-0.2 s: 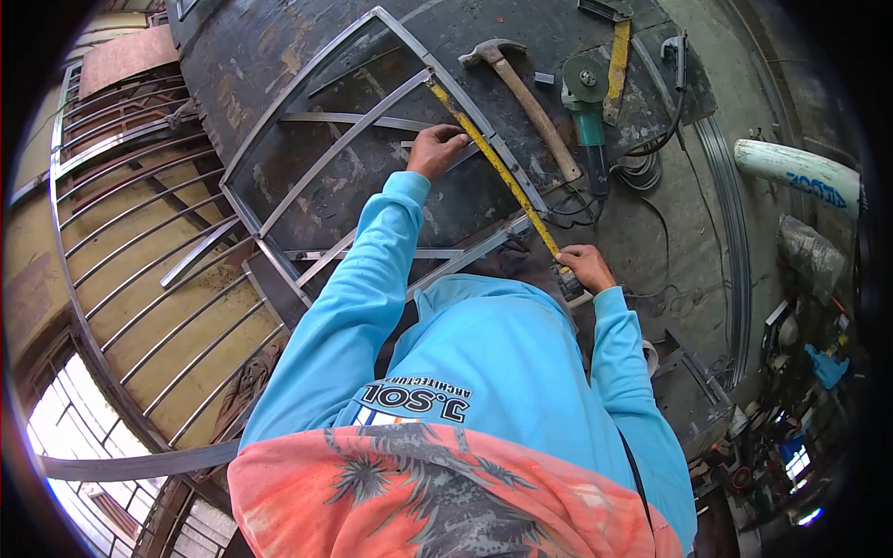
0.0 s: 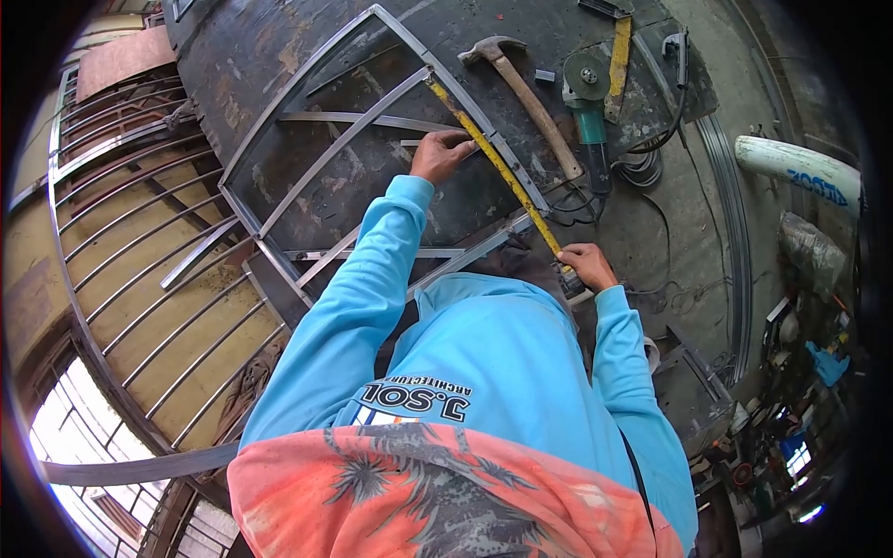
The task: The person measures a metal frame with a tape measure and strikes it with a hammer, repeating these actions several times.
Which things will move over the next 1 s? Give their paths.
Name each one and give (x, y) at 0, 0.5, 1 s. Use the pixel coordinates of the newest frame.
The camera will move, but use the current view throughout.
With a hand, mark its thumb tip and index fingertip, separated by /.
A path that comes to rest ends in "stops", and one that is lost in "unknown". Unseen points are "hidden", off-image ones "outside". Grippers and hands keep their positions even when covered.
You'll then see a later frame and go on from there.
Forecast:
yellow tape measure: (511, 181) (546, 226) (550, 240)
right hand: (560, 255)/(561, 254) (596, 303)/(596, 304) (593, 316)/(593, 315)

